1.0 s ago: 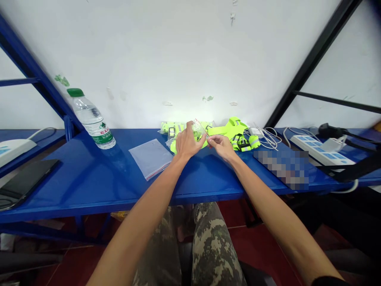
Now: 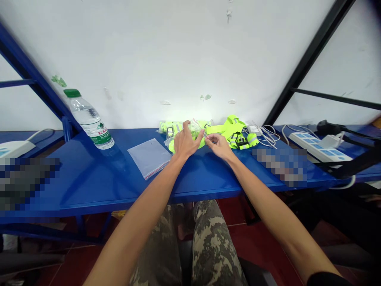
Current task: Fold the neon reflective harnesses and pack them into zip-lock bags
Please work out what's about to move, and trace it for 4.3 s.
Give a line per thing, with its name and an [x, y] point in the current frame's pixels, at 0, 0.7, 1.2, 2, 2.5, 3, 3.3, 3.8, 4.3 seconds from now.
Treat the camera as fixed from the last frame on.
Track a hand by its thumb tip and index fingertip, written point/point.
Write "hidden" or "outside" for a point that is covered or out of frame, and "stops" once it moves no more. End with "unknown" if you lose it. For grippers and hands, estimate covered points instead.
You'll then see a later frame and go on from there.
left hand: [203, 131]/[190, 123] [204, 133]/[192, 122] [203, 136]/[193, 122] [204, 132]/[194, 123] [201, 130]/[194, 125] [202, 131]/[195, 127] [202, 131]/[196, 127] [203, 132]/[198, 127] [201, 131]/[199, 132]

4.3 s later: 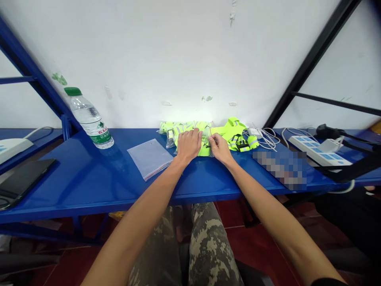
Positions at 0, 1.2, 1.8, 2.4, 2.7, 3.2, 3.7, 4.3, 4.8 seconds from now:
neon harness packed in a zip-lock bag: [198, 145] [203, 147] [207, 149] [204, 143] [205, 146] [204, 147] [204, 146] [193, 134] [183, 133]
left hand: [203, 133]/[200, 133] [200, 135]/[195, 142] [203, 135]/[197, 146] [198, 128]/[193, 133] [200, 128]/[197, 133] stops
right hand: [209, 137]/[210, 142] [219, 130]/[217, 138] [223, 128]/[221, 136] [212, 131]/[217, 141] [208, 133]/[205, 135] [204, 135]/[206, 137] [205, 135]/[206, 139] [199, 132]/[205, 124] [190, 144]/[180, 127]

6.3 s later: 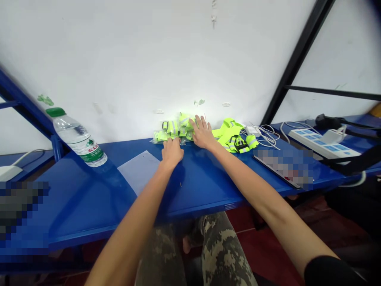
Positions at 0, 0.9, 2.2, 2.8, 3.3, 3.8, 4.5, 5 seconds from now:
neon reflective harness with black buckle: [235, 137] [224, 143] [188, 134] [195, 142] [188, 143] [188, 153] [194, 133] [194, 157]
stack of empty clear zip-lock bags: [141, 171] [173, 166] [154, 177] stops
left hand: [177, 150]/[181, 142] [196, 148]/[196, 145] [179, 139]/[171, 120] [177, 136]/[175, 134] [151, 137]/[145, 133] [159, 139]/[150, 127] [158, 136]/[139, 121] [160, 135]/[148, 127]
right hand: [195, 135]/[191, 120] [203, 142]/[202, 142] [193, 150]/[201, 151] [197, 130]/[200, 123] [213, 116]/[212, 114] [209, 149]/[200, 132] [213, 85]/[209, 64] [198, 140]/[192, 140]

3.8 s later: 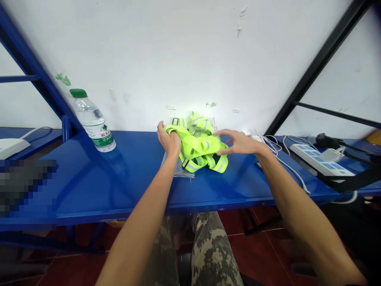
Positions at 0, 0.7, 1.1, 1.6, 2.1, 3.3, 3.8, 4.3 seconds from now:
neon reflective harness with black buckle: [198, 149] [207, 132] [204, 154] [197, 155] [195, 155] [204, 135] [202, 154] [193, 151]
left hand: [171, 133]/[164, 120] [172, 130]/[156, 113] [173, 129]/[162, 120] [148, 131]/[145, 127] [151, 129]/[146, 124] [185, 118]/[186, 121] [215, 140]/[215, 135] [212, 157]/[212, 156]
right hand: [220, 148]/[213, 132] [234, 89]/[233, 68] [213, 139]/[204, 138] [214, 162]/[202, 146] [215, 166]/[208, 157] [243, 99]/[250, 94] [223, 139]/[223, 140] [231, 159]/[221, 153]

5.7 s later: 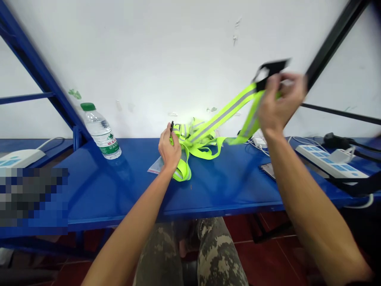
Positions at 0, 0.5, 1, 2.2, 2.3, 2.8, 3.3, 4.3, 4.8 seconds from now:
neon reflective harness with black buckle: [205, 137] [205, 146] [205, 154] [195, 154] [198, 158] [202, 167] [205, 166] [202, 165] [201, 167]

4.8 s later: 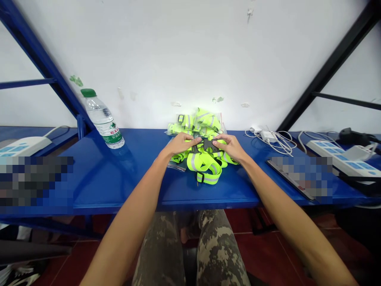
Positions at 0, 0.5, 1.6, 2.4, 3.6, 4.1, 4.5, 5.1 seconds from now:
neon reflective harness with black buckle: [204, 159] [206, 161] [204, 139] [207, 142] [193, 146] [191, 154] [188, 150] [221, 131]
left hand: [203, 140]/[193, 149] [207, 146]/[188, 150] [180, 116]/[176, 115] [211, 100]/[209, 107] [175, 92]/[171, 88] [214, 125]/[219, 122] [200, 100]/[201, 103] [175, 110]/[175, 110]
right hand: [212, 142]/[213, 142] [213, 144]/[214, 144] [251, 120]/[254, 115] [211, 132]/[208, 117] [232, 127]/[238, 126] [219, 126]/[221, 113] [213, 144]/[213, 134] [280, 93]/[280, 82]

